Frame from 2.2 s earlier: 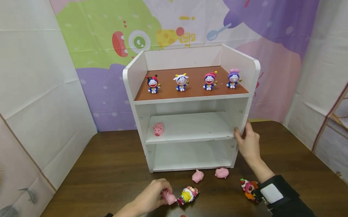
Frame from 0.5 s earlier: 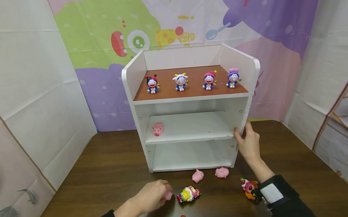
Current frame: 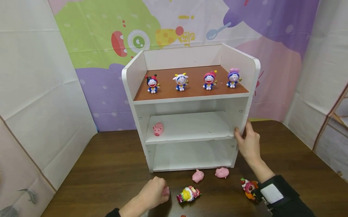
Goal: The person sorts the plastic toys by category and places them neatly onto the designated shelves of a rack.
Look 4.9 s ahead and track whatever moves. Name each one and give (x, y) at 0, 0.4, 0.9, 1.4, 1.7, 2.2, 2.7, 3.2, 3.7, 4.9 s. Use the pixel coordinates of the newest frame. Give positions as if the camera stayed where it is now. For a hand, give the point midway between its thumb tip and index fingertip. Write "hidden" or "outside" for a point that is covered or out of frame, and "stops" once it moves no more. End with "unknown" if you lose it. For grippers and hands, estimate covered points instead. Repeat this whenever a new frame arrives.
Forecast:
pink toy pig: (166, 192) (165, 195) (164, 196) (167, 192) (171, 186) (178, 163) (181, 140) (182, 129) stops
left hand: (163, 191) (167, 193) (166, 193) (168, 190) (173, 184) (180, 162) (181, 140) (182, 131) (181, 130) (177, 122)

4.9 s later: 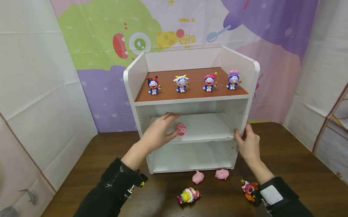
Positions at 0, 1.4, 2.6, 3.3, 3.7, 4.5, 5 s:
left hand: (177, 123) (146, 131) stops
right hand: (233, 125) (233, 125) (232, 126) (226, 159) (220, 165) (217, 170) (216, 169)

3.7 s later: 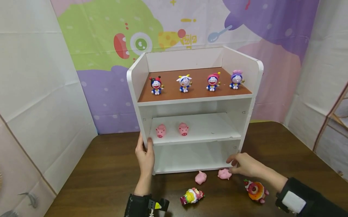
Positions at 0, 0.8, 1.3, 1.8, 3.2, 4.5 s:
pink toy pig: (225, 174) (224, 174) (223, 172) hidden (221, 184) (225, 172)
right hand: (223, 165) (220, 171) (219, 169) (213, 178) (214, 178) (216, 170)

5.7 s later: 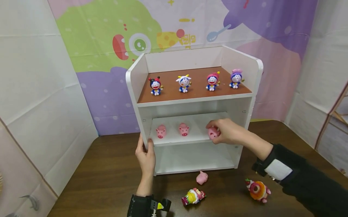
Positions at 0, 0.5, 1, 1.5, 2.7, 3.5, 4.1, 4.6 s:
pink toy pig: (214, 133) (210, 127) stops
right hand: (206, 134) (203, 127) (200, 126) (200, 125) (197, 161) (198, 176) (199, 177) (204, 177)

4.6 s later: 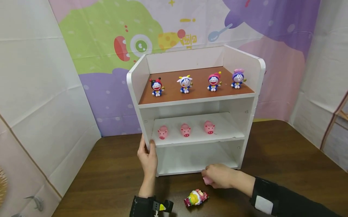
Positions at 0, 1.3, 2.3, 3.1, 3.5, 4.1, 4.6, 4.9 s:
pink toy pig: (208, 180) (215, 186) (220, 182) (236, 150) (233, 132) (229, 127) (228, 125) (228, 124)
right hand: (206, 178) (208, 183) (213, 179) (226, 150) (223, 133) (223, 127) (224, 125) (223, 122)

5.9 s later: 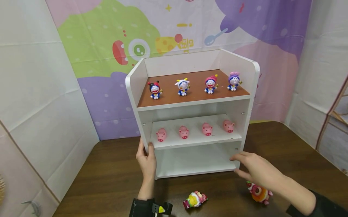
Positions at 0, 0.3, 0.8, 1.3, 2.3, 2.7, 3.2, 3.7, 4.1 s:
pink bear figure with orange ring: (259, 193) (259, 193) (259, 193) (259, 192) (241, 183) (242, 183) (241, 183) (242, 184) (232, 174)
right hand: (227, 163) (233, 173) (242, 184) (245, 189) (231, 179) (233, 179) (232, 174) (234, 175) (227, 167)

